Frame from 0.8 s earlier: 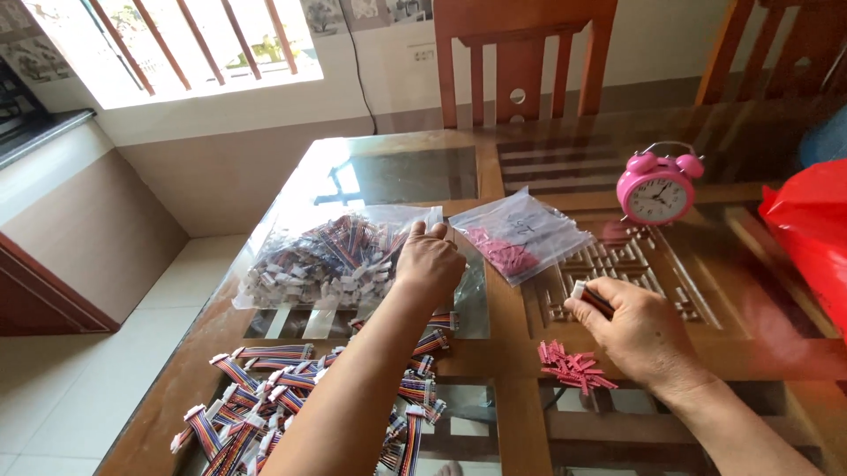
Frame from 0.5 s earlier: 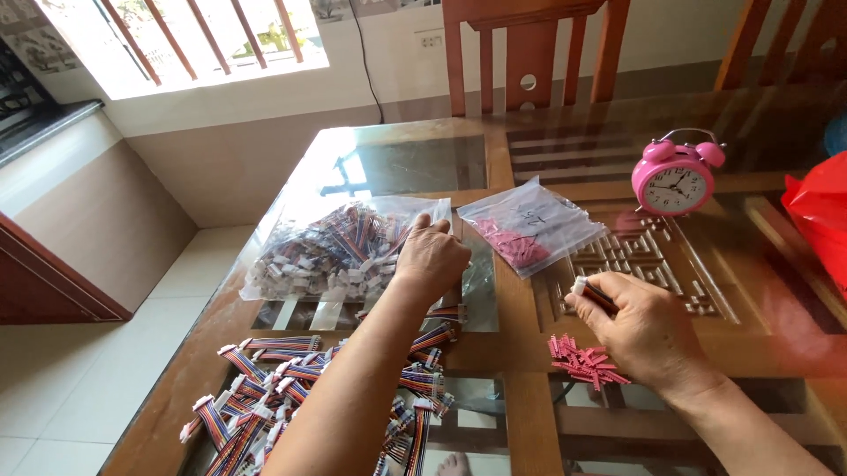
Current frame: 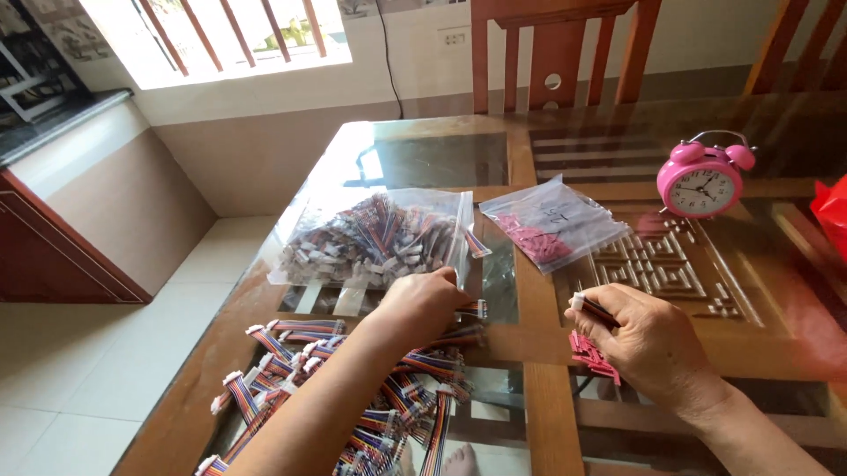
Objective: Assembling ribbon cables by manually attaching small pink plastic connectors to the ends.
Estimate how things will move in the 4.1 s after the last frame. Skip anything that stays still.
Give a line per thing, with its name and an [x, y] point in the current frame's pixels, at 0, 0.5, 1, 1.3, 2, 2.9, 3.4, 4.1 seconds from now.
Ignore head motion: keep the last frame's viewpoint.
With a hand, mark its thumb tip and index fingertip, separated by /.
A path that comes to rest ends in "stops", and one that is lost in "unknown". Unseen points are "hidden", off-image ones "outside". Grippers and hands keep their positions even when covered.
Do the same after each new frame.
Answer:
multicolored ribbon cable with white plug: [594, 311] [610, 292] [640, 293] [631, 294] [631, 281] [632, 262] [745, 311] [602, 353]
multicolored ribbon cable with white plug: [463, 305] [542, 274] [569, 307] [559, 312] [395, 361] hidden hidden hidden
left hand: [446, 311]/[476, 309] [529, 287]/[539, 295] [523, 303]/[544, 303] [522, 333]/[531, 311] [359, 340]/[371, 338] [500, 290]/[509, 276] [502, 238]/[428, 224] [470, 255]/[463, 224]
right hand: [575, 316]/[580, 313] [576, 302]/[570, 267] [601, 262]/[610, 295] [596, 278]/[606, 302] [597, 284]/[587, 280] [616, 267]/[629, 276] [729, 311]/[732, 309] [614, 352]/[579, 327]

